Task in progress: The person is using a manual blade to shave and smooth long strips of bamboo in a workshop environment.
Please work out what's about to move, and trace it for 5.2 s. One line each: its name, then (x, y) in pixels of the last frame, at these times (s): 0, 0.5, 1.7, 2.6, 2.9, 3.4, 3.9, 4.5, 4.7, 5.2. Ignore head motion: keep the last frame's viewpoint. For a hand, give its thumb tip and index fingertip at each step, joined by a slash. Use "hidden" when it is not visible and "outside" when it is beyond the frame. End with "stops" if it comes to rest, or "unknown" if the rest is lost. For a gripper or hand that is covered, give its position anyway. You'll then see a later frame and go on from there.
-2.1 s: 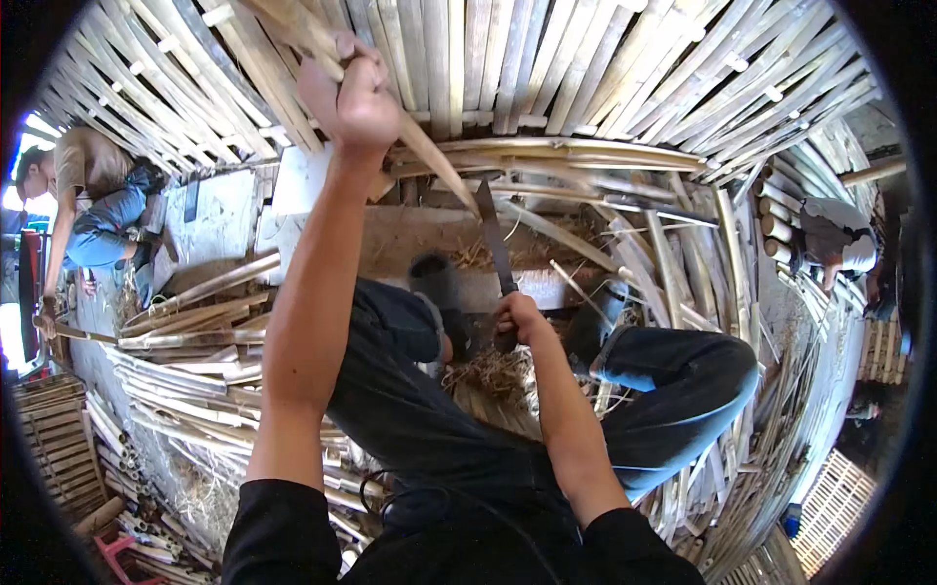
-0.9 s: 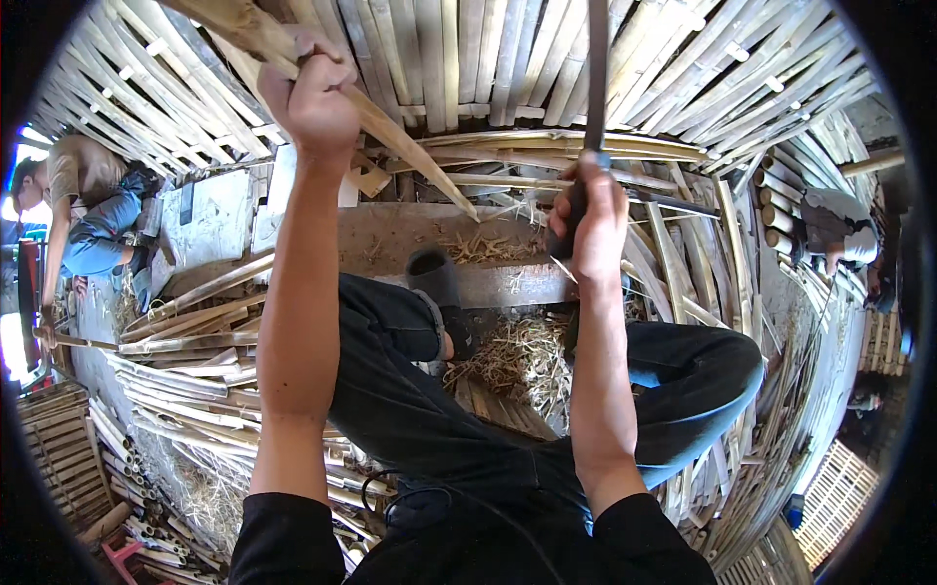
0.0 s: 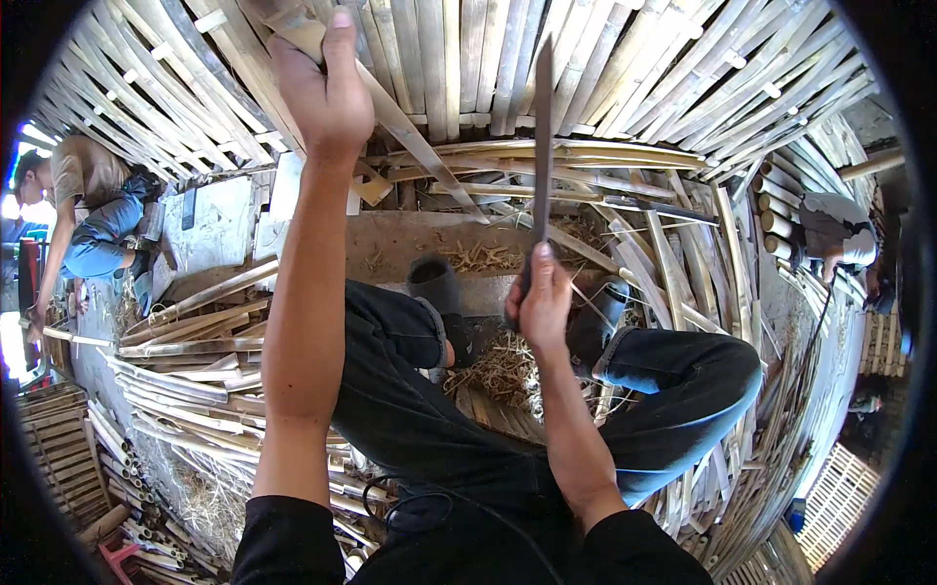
machete with dark handle: (542, 190) (499, 255) (486, 296) (591, 371) (593, 369) (596, 367) (587, 358) (586, 344) (590, 344) (577, 354)
long split bamboo strip: (369, 91) (367, 87) (325, 95) (635, 37) (724, 263) (732, 301) stops
long split bamboo strip with knot: hidden hidden hidden hidden (584, 180) (575, 174) (563, 167) (513, 12) outside (389, 100)
left hand: (337, 17)/(335, 21) (321, 35)/(325, 23) (296, 25)/(312, 39) (785, 71)/(746, 69) (789, 301)/(759, 277) (578, 177)/(568, 156) (541, 167)/(544, 154) (527, 25)/(516, 2) (494, 14)/outside (416, 69)/(427, 57)
right hand: (543, 247)/(521, 279) (503, 278)/(500, 307) (481, 304)/(492, 324) (609, 390)/(604, 381) (602, 375)/(598, 357) (615, 404)/(615, 404) (604, 402)/(604, 389) (617, 380)/(619, 370) (620, 373)/(619, 369) (608, 382)/(609, 377)

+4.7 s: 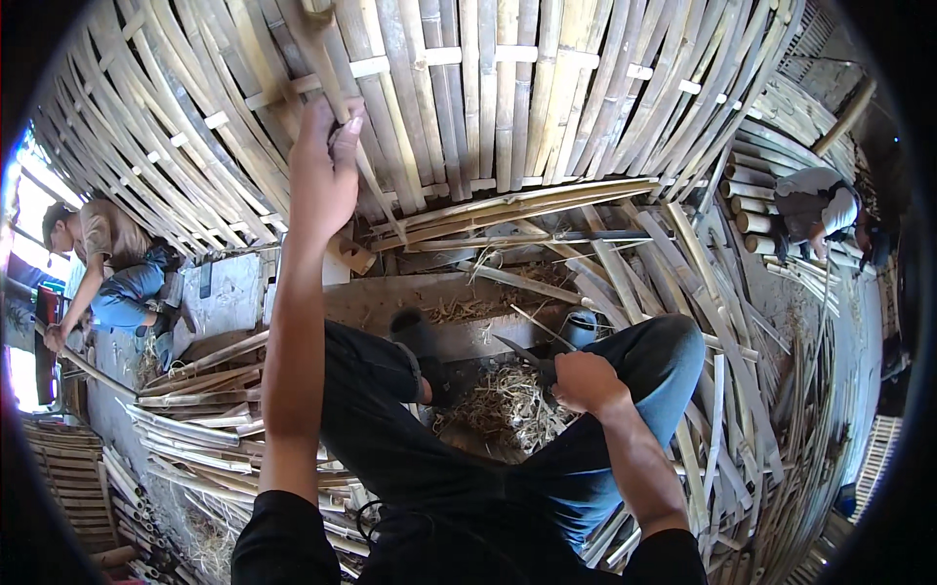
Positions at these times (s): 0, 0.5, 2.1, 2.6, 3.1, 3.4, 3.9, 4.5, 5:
machete with dark handle: (533, 360) (525, 372) (521, 251) (459, 175) (429, 172) (466, 318) (493, 129) (478, 306) (503, 106)
long split bamboo strip with knot: (343, 114) (331, 184) (361, 272) (354, 264) (376, 252) (377, 245) (369, 242) (382, 255) (372, 246)
left hand: (360, 121)/(357, 104) (333, 163)/(345, 152) (275, 163)/(291, 170) (268, 171)/(300, 195) (288, 153)/(322, 181) (305, 152)/(335, 171) (292, 157)/(322, 181) (308, 145)/(340, 163) (302, 159)/(330, 187)
right hand: (566, 382)/(567, 380) (558, 394)/(561, 389) (449, 305)/(454, 299) (453, 227)/(452, 242) (415, 148)/(416, 176) (464, 333)/(474, 334) (472, 126)/(475, 157) (478, 341)/(493, 338) (500, 142)/(499, 148)

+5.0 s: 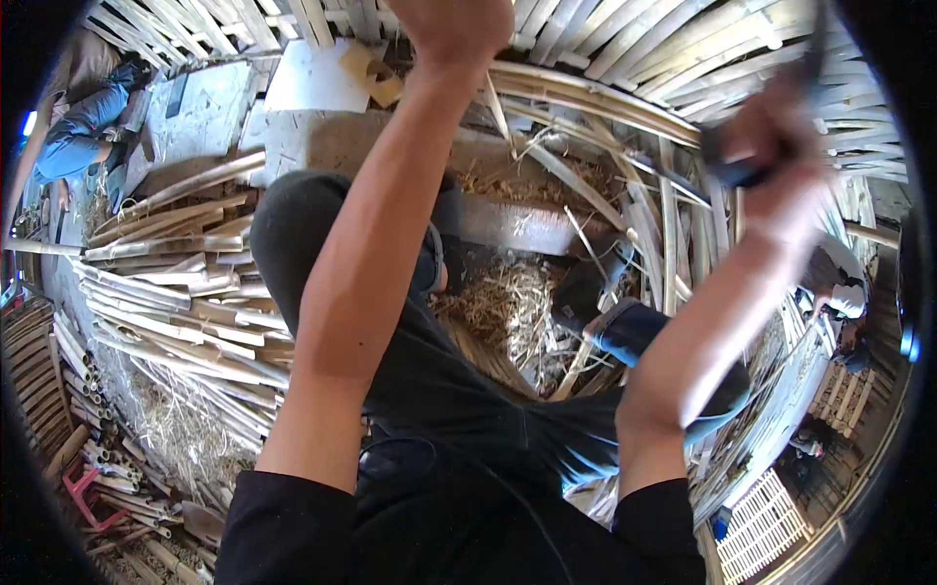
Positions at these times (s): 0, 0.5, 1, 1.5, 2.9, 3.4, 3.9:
machete with dark handle: (802, 80) (525, 202) (787, 78) (488, 214) (572, 163) (683, 83) (489, 189)
long split bamboo strip with knot: (490, 91) (505, 108) (462, 73) (482, 99) outside outside outside
right hand: (773, 101)/(756, 98) (516, 242)/(524, 253) (749, 122)/(730, 149) (507, 236)/(511, 234) (567, 217)/(583, 221) (651, 154)/(664, 176) (519, 207)/(517, 211)

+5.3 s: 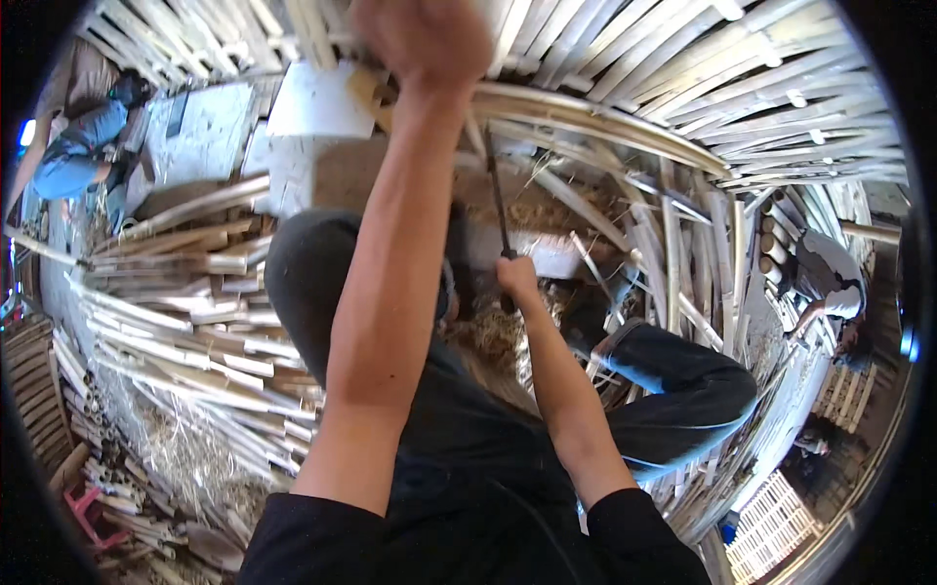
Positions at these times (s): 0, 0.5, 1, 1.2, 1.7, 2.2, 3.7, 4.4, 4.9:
machete with dark handle: (501, 216) (713, 74) (504, 234) (505, 220) (778, 58) (509, 237) (530, 218) (881, 221) (545, 210)
long split bamboo strip with knot: (466, 114) (391, 5) (473, 134) (470, 118) (393, 22) (473, 124) (457, 19) (474, 30) (459, 22)
left hand: outside outside/(430, 5) outside outside outside outside outside outside/(488, 3) outside/(492, 10)
right hand: (505, 258)/(506, 267) (689, 101)/(667, 129) (504, 271)/(511, 272) (508, 264)/(512, 270) (797, 113)/(747, 122) (531, 264)/(536, 262) (525, 230)/(528, 257) (898, 264)/(842, 202) (555, 223)/(548, 253)

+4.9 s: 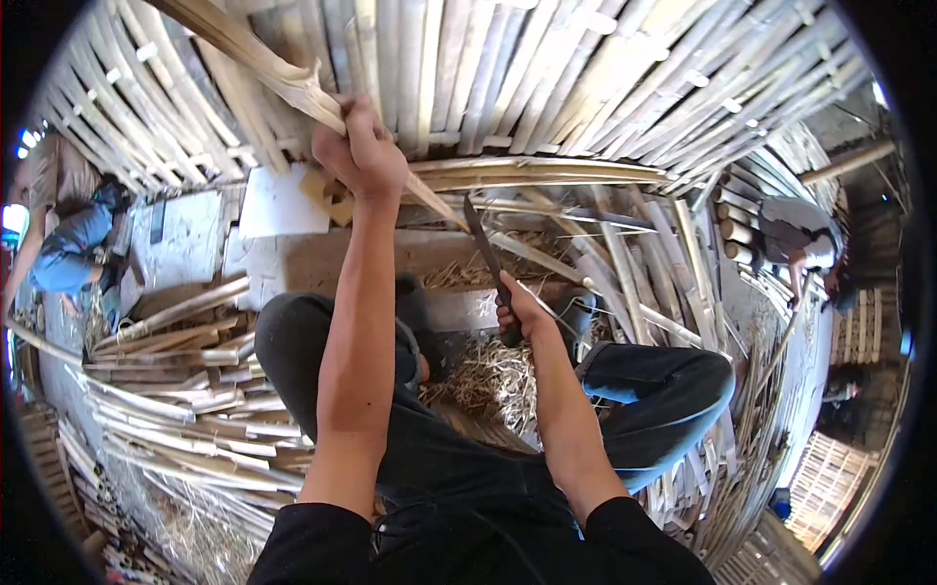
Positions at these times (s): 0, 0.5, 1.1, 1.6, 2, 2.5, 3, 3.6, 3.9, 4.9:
machete with dark handle: (490, 263) (600, 187) (547, 303) (488, 278) (653, 226) (469, 217) (634, 175) (474, 266) (558, 148) (632, 226)
long split bamboo strip with knot: (351, 132) (341, 104) (296, 113) (352, 114) (299, 137) (300, 146) (358, 143) (402, 151) (409, 157) (373, 149)
left hand: (360, 99)/(374, 114) (349, 83)/(368, 80) (164, 18)/(241, 16) outside/(284, 21) (152, 31)/(215, 37) (166, 5)/(224, 56) (204, 12)/(294, 48) outside/(366, 24) outside/(370, 13) outside/(325, 36)
right hand: (502, 273)/(502, 301) (576, 265)/(573, 273) (538, 327)/(545, 328) (500, 318)/(508, 317) (556, 254)/(537, 269) (464, 279)/(476, 286) (565, 227)/(551, 249) (477, 309)/(491, 310) (507, 216)/(508, 234) (562, 277)/(514, 241)

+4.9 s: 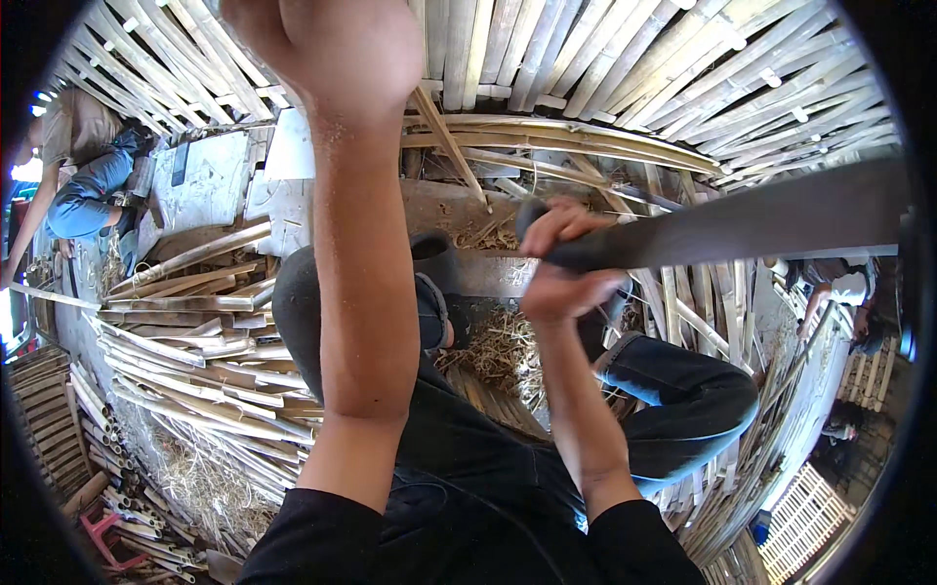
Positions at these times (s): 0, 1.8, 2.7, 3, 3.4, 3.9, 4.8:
machete with dark handle: (703, 231) (502, 241) (858, 133) (836, 174) (488, 230) (499, 224) (496, 228)
long split bamboo strip with knot: (417, 95) (430, 118) (348, 81) (360, 95) (358, 113) (394, 154) (362, 159)
right hand: (619, 274)/(568, 222) (517, 245)/(514, 252) (815, 127)/(774, 124) (885, 240)/(875, 200) (484, 272)/(488, 280) (488, 261)/(495, 266) (503, 246)/(509, 262)

